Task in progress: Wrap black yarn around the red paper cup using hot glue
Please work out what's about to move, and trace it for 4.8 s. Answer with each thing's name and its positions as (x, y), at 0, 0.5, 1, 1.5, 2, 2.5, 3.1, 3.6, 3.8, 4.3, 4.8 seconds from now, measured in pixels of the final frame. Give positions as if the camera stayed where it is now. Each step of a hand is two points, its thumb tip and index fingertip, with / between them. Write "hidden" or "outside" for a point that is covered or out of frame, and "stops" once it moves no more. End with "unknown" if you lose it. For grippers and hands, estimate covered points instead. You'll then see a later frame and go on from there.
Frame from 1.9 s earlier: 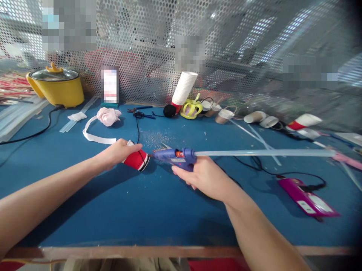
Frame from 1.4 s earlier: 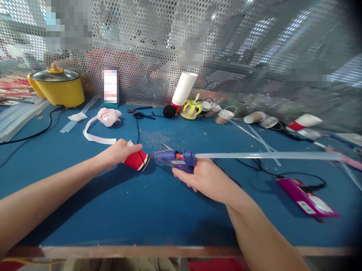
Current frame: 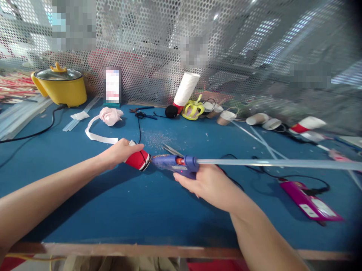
red paper cup: (138, 158) (138, 158) (138, 159) (138, 159) (138, 159) (138, 158) (138, 159) (138, 159) (138, 159) (140, 147) (141, 148)
blue hot glue gun: (178, 163) (177, 167) (179, 159) (178, 157) (177, 157) (178, 163) (179, 159) (177, 155) (177, 155) (191, 124) (177, 129)
black yarn strand: (140, 138) (140, 138) (140, 138) (140, 139) (141, 139) (140, 138) (140, 139) (141, 139) (141, 139) (140, 129) (140, 129)
left hand: (145, 147)/(132, 154) (145, 147)/(132, 155) (146, 148)/(131, 155) (146, 148)/(132, 156) (146, 147)/(133, 156) (145, 146)/(132, 156) (146, 147)/(132, 156) (146, 148)/(133, 157) (146, 148)/(133, 157) (146, 136)/(133, 146) (147, 138)/(132, 146)
right hand: (176, 173)/(181, 182) (176, 175)/(179, 178) (175, 168)/(179, 177) (174, 167)/(176, 173) (173, 167)/(175, 173) (175, 172)/(182, 183) (175, 170)/(178, 178) (172, 166)/(176, 173) (172, 166)/(175, 172) (185, 129)/(188, 135) (178, 130)/(182, 137)

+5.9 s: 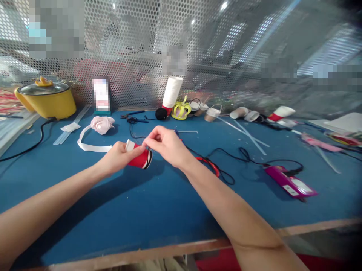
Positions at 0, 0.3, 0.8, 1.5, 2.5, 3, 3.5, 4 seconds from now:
red paper cup: (139, 157) (138, 156) (139, 157) (142, 156) (142, 156) (142, 156) (133, 149) (142, 153)
black yarn strand: (139, 138) (152, 133) (153, 135) (148, 141) (149, 140) (143, 142) (134, 134) (146, 142)
left hand: (146, 148)/(130, 159) (143, 144)/(132, 156) (144, 146)/(134, 158) (147, 150)/(131, 164) (146, 148)/(130, 163) (146, 144)/(135, 159) (137, 135)/(132, 146) (147, 154)/(146, 163)
right hand: (145, 140)/(148, 142) (153, 132)/(151, 130) (155, 132)/(153, 131) (150, 139)/(149, 140) (153, 137)/(150, 138) (148, 142)/(145, 143) (148, 149)/(148, 154) (155, 147)/(157, 153)

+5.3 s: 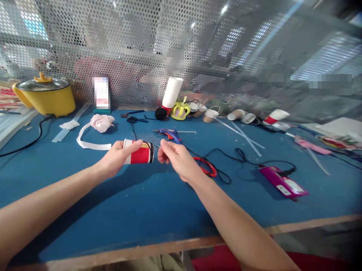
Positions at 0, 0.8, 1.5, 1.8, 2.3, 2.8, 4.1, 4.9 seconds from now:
red paper cup: (139, 152) (146, 163) (140, 159) (138, 157) stops
blue hot glue gun: (170, 135) (170, 135) (169, 133) (170, 128) (178, 143) (173, 151) (173, 154) (173, 155)
black yarn strand: (152, 144) (141, 146) (134, 139) stops
left hand: (145, 141)/(144, 153) (154, 160)/(148, 172) (147, 155)/(141, 163) (146, 155)/(134, 163) (144, 154)/(133, 161) (143, 151)/(133, 160) stops
right hand: (159, 140)/(160, 155) (145, 155)/(146, 147) (173, 139)/(174, 138) (171, 137)/(173, 132) (173, 154)/(172, 156) (170, 163)/(171, 168) (171, 166)/(172, 172) (171, 168)/(172, 172)

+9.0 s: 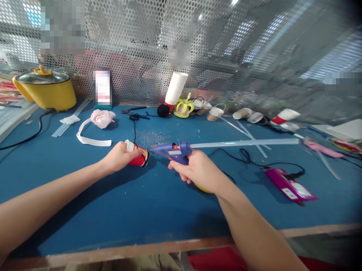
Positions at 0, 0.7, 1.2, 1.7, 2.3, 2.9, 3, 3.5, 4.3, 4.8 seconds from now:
blue hot glue gun: (174, 150) (174, 151) (175, 151) (176, 153) (176, 154) (173, 149) (173, 149) (172, 149) (177, 151) (184, 123)
right hand: (172, 164)/(172, 168) (172, 164)/(172, 168) (172, 164)/(173, 170) (172, 165)/(173, 170) (172, 167)/(174, 172) (170, 161)/(171, 167) (170, 161)/(170, 166) (170, 161)/(170, 167) (173, 165)/(175, 169) (180, 130)/(182, 136)

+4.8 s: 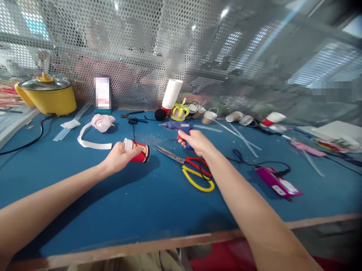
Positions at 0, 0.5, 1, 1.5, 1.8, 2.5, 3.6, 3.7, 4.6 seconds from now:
blue hot glue gun: (180, 126) (178, 131) (176, 138) stops
black yarn strand: (134, 136) (134, 136) (140, 139) (153, 134) (152, 137) (150, 142) (146, 142) (146, 142) (149, 141)
left hand: (143, 148)/(136, 157) (145, 153)/(134, 163) (146, 154)/(139, 162) (148, 150)/(142, 158) (149, 153)/(144, 161) (150, 156)/(142, 165) (148, 151)/(141, 160) (147, 150)/(141, 160) (142, 146)/(136, 150)
right hand: (176, 133)/(178, 139) (157, 134)/(160, 140) (145, 144)/(148, 146) (154, 134)/(155, 132) (154, 136)/(154, 134) (152, 140)/(151, 140) (149, 143)/(149, 143) (149, 143)/(148, 143) (178, 156)/(174, 152)

